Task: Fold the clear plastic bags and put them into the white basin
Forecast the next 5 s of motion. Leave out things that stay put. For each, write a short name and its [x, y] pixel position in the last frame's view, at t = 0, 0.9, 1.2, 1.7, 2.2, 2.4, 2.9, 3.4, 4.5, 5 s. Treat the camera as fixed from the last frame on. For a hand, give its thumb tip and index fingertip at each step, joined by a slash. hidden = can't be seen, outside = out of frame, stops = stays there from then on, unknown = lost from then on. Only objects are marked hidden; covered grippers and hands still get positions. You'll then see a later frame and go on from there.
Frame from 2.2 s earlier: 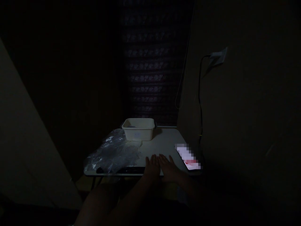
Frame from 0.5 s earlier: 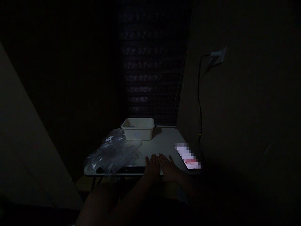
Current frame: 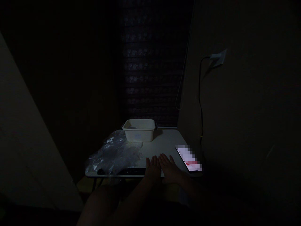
clear plastic bag: [161, 165] [159, 162] [152, 148] [149, 142] [148, 141] [150, 140] [153, 137] [155, 137] [158, 136] [147, 134]
left hand: [164, 175]/[160, 160] [152, 163]/[152, 166] [149, 147]/[150, 149] [150, 146]/[150, 147] [150, 148]/[149, 147] [150, 149]/[149, 149] [150, 150]/[150, 149] [142, 141]/[142, 138] [130, 142]/[131, 141] [130, 145]/[130, 146]
right hand: [162, 183]/[158, 159] [167, 172]/[162, 158] [158, 151]/[155, 150] [153, 144]/[153, 144] [152, 143]/[153, 144] [153, 140]/[154, 141] [155, 137]/[156, 138] [157, 136]/[158, 138] [161, 135]/[160, 135] [151, 133]/[147, 132]

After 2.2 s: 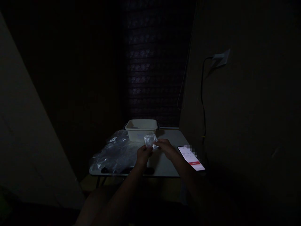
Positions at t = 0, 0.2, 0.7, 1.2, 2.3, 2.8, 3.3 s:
clear plastic bag: [150, 141] [152, 140] [156, 137] [158, 137] [161, 136] [149, 134] [146, 137]
left hand: [153, 147]/[152, 147] [153, 149]/[152, 148] [153, 149]/[152, 149] [145, 141]/[145, 138] [133, 141]/[134, 141] [133, 145]/[132, 146] [131, 146]/[132, 145]
right hand: [155, 143]/[156, 144] [156, 140]/[157, 140] [158, 137]/[159, 138] [160, 136]/[161, 138] [164, 135]/[163, 135] [153, 133]/[149, 132] [149, 135]/[147, 135]

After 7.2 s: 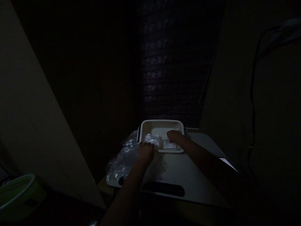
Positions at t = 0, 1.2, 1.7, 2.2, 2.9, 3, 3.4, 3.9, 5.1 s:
clear plastic bag: hidden hidden hidden hidden hidden hidden [153, 166] [155, 163] [173, 155]
left hand: [153, 150]/[153, 150] [152, 149]/[152, 149] [152, 147]/[152, 148] [150, 146]/[151, 145] [148, 139]/[152, 130] [145, 141]/[148, 132] [152, 157]/[151, 154] [163, 168]/[165, 162] [169, 140]/[169, 140]
right hand: [171, 141]/[169, 137] [162, 138]/[168, 141] [165, 141]/[166, 143] [166, 138]/[165, 139] [175, 134]/[173, 133] [176, 134]/[173, 130] [181, 146]/[177, 144] [183, 158]/[179, 156] [182, 152]/[181, 155]

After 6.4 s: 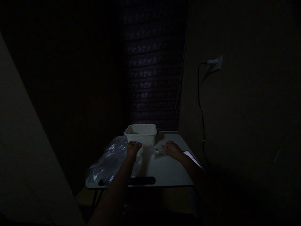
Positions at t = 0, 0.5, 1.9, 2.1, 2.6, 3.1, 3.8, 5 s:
clear plastic bag: [150, 153] [146, 163] [150, 162] [151, 163] [153, 162] [153, 162] [156, 166] [155, 163]
left hand: [139, 143]/[135, 142] [134, 146]/[135, 143] [146, 167]/[146, 162] [146, 166]/[146, 157] [154, 169]/[154, 169] unknown
right hand: [166, 152]/[165, 151] [162, 163]/[160, 157] [164, 166]/[159, 161] [163, 167]/[160, 162] [165, 165]/[163, 163] [165, 165]/[163, 163] [165, 153]/[164, 154] [175, 156]/[173, 158]

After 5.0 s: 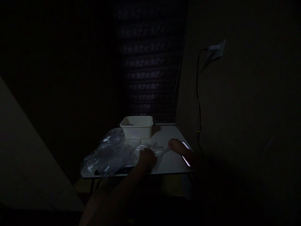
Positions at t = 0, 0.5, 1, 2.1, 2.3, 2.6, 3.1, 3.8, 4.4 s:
left hand: [157, 157]/[152, 154] [152, 158]/[152, 157] [148, 156]/[146, 157] [157, 161]/[152, 153] [158, 163]/[154, 154] [160, 163]/[156, 154] [151, 159]/[146, 157] [149, 163]/[145, 159] [148, 158]/[144, 152]
right hand: [171, 146]/[169, 148] [165, 151]/[161, 150] [169, 155]/[169, 157] unknown

